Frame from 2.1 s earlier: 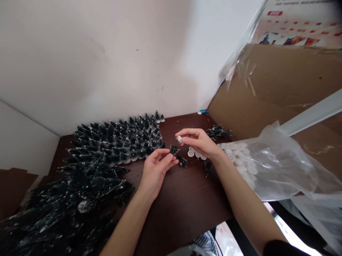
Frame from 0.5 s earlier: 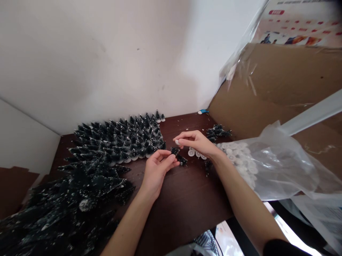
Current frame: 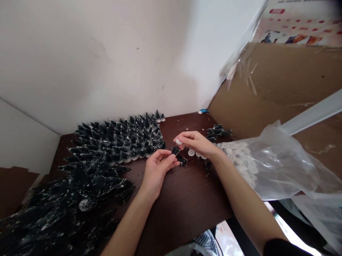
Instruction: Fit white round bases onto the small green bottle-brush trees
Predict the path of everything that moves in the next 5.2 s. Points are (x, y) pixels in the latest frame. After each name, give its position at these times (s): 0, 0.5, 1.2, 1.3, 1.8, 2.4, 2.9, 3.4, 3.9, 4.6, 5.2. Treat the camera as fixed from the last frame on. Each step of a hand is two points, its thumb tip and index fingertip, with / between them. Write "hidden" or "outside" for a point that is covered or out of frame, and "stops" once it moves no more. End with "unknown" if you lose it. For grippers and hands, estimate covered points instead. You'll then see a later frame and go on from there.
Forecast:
right hand: (177, 139)/(174, 142) (177, 140)/(175, 143) (177, 141)/(175, 142) (177, 141)/(175, 142) (176, 143)/(174, 142) (175, 146)/(173, 143) (174, 142)/(172, 142) stops

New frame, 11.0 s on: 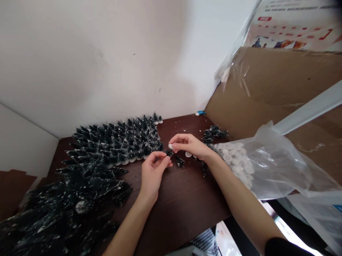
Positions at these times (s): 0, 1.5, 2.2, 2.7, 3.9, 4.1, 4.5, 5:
left hand: (172, 157)/(166, 156) (173, 158)/(168, 157) (173, 158)/(168, 158) (174, 159)/(169, 158) (172, 156)/(166, 153) (171, 156)/(166, 152) (171, 155)/(168, 150) (170, 155)/(167, 148)

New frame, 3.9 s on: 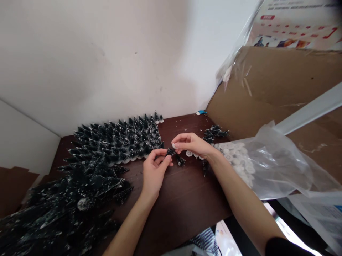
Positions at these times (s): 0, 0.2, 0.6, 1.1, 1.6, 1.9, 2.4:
white round base: (174, 146) (174, 145) (174, 146) (174, 147) (174, 148) (174, 154) (173, 157)
left hand: (173, 155)/(167, 152) (172, 155)/(167, 151) (172, 154)/(169, 149) (171, 154)/(167, 147) (171, 154)/(167, 148) (169, 152)/(162, 144) (171, 153)/(166, 151)
right hand: (173, 146)/(172, 144) (174, 146)/(173, 144) (174, 148)/(171, 144) (174, 149)/(171, 145) (174, 151)/(171, 147) (176, 159)/(174, 151) (176, 161)/(164, 141)

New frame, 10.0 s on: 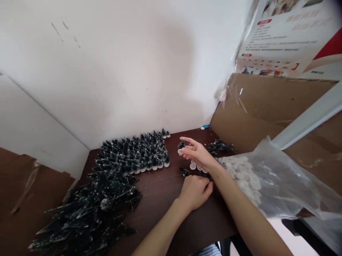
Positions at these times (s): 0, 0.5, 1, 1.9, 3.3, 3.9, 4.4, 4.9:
small green bottle-brush tree: (181, 145) (182, 134) (173, 131) stops
white round base: (180, 152) (179, 138) (172, 135) stops
right hand: (180, 149)/(179, 139) (177, 140)/(182, 129) (174, 136)/(172, 129) (179, 144)/(178, 136) (185, 154)/(181, 154) (184, 154)/(180, 154) (184, 156)/(180, 156) (186, 158)/(182, 158)

